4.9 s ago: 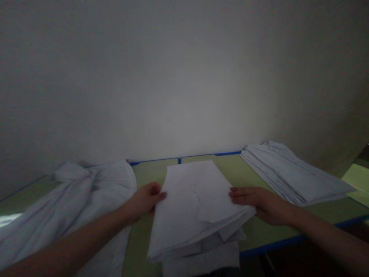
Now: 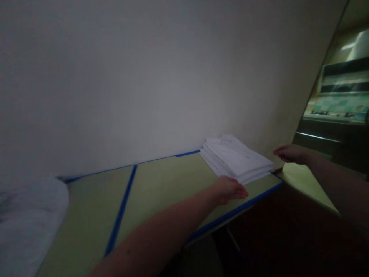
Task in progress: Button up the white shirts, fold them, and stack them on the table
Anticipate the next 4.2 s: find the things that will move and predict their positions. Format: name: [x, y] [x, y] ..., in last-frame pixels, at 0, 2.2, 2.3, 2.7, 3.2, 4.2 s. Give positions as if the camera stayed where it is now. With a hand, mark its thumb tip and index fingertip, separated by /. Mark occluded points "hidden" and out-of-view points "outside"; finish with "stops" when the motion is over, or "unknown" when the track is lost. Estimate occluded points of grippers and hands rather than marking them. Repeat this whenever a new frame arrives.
white button-up shirt: [28, 222] [72, 242] [73, 241] [59, 245] [35, 257] outside
left hand: [248, 186]/[241, 183] [106, 184]/[103, 185] [101, 183]/[101, 182] [17, 193]/[24, 190] [36, 190]/[42, 191] unknown

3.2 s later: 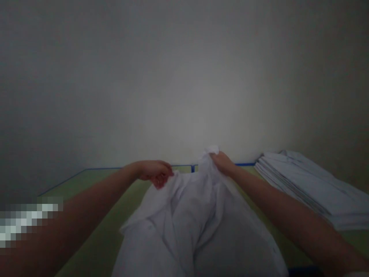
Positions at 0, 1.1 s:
white button-up shirt: [196, 227] [189, 211]
right hand: [207, 158]/[204, 159] [204, 174]/[195, 169]

